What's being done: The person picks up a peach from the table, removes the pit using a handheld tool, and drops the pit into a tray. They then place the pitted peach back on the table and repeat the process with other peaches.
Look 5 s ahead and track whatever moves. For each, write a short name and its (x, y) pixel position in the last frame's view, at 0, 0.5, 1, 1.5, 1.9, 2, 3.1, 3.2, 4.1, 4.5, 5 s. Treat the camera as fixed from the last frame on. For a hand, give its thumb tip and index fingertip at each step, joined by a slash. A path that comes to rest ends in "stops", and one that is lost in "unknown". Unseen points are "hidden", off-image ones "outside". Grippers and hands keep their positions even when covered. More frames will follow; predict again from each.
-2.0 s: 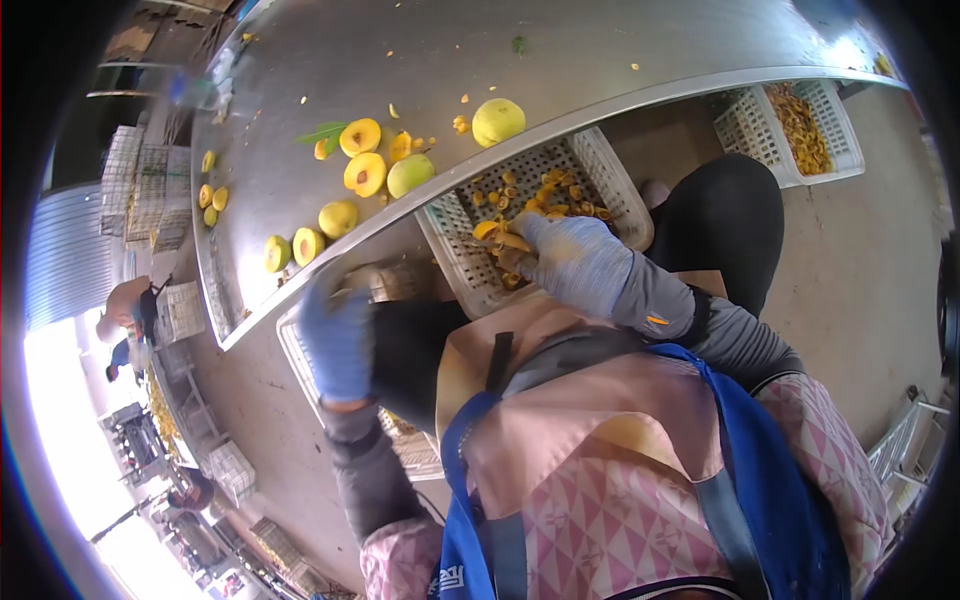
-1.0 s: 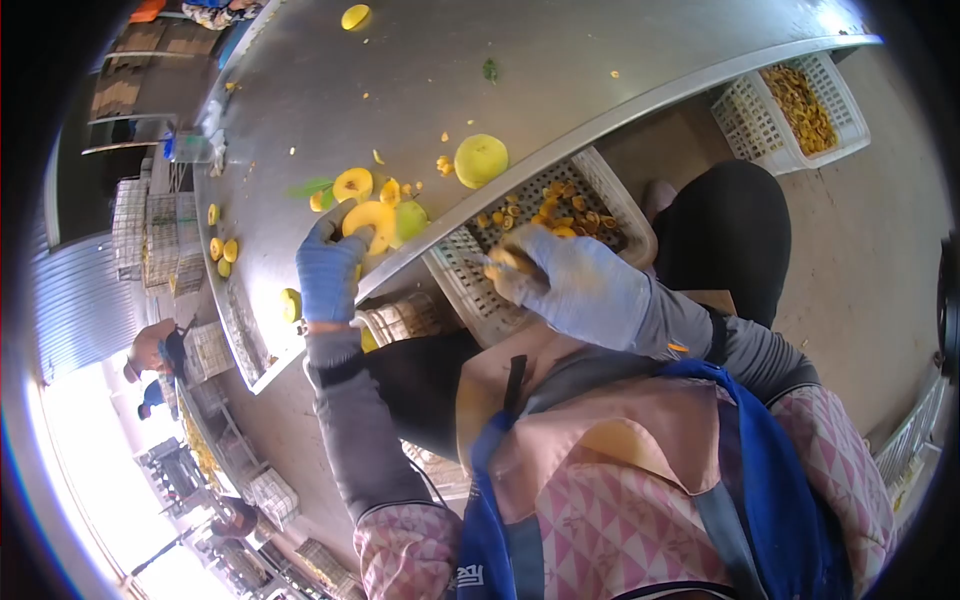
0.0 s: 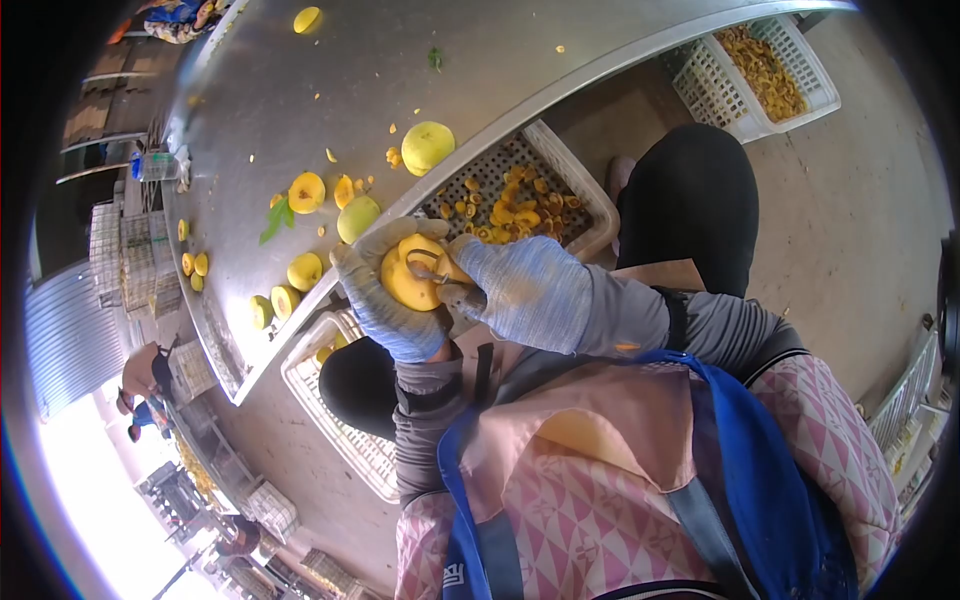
pitting tool with curved metal blade: (447, 270) (455, 277) (459, 276) (464, 267) (465, 277) (463, 279) (465, 274) (465, 274) (478, 276) (472, 274) (474, 256)
yellow peach half: (414, 273) (426, 277) (431, 269) (436, 260) (440, 262) (437, 265) (440, 265) (437, 268) (299, 386) hidden hidden
peach pit with orange flesh: (420, 264) (433, 271) (438, 269) (449, 257) hidden hidden hidden hidden (448, 275) (444, 273) hidden
left hand: (336, 262)/(402, 228) (361, 222)/(438, 233) (368, 235)/(432, 227) (387, 216)/(443, 211) (426, 239)/(426, 223) (427, 246)/(427, 228) (428, 244)/(427, 230) (427, 248)/(425, 232) (265, 379)/(285, 358) (384, 297)/(373, 285) (306, 205)/(298, 213)
right hand: (447, 299)/(469, 270) (459, 306)/(473, 275) (462, 305)/(474, 275) (464, 300)/(477, 265) (467, 306)/(471, 277) (461, 306)/(466, 292) (469, 295)/(475, 267) (471, 295)/(475, 274) (485, 293)/(482, 260) (487, 285)/(481, 262) (499, 272)/(490, 249)

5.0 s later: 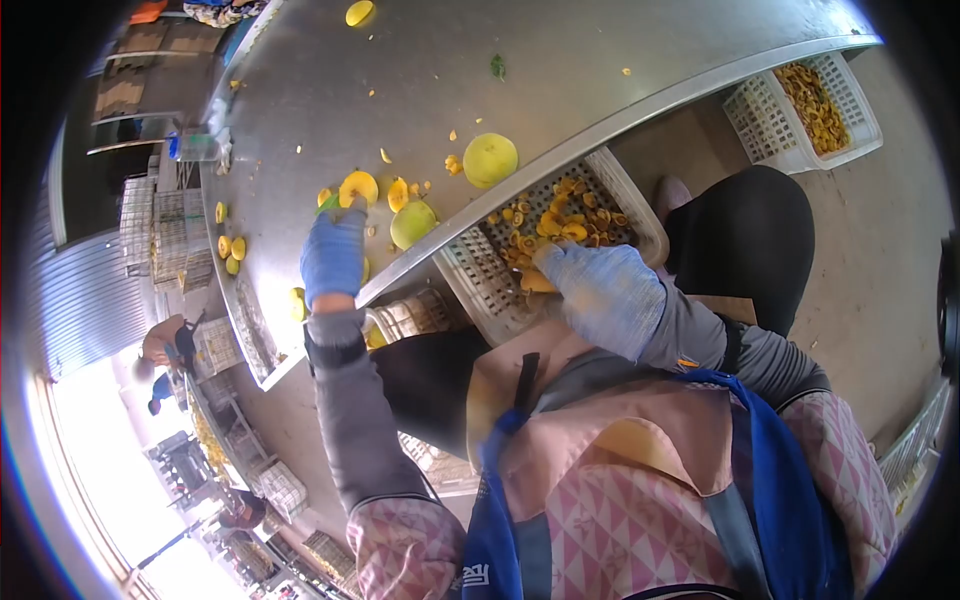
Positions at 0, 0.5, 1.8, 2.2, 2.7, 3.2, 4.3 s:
pitting tool with curved metal blade: (535, 279) (550, 228) (562, 228) (527, 271) (524, 274) (526, 297) (533, 283)
yellow peach half: (357, 189) (407, 197) (477, 276) (479, 272) (504, 272) (499, 288) (513, 264)
green leaf sprig: (330, 204) (375, 206) (566, 276) hidden hidden hidden hidden
left hand: (359, 206)/(350, 212) (411, 210)/(390, 182) (432, 247)/(481, 239) (427, 257)/(461, 224) (477, 275)/(485, 232) (446, 260)/(499, 243) (459, 253)/(495, 218)
right hand: (558, 296)/(552, 274) (528, 267)/(536, 220) (562, 268)/(571, 232) (525, 304)/(545, 271) (524, 309)/(540, 283) (529, 331)/(537, 291) (522, 306)/(526, 309)

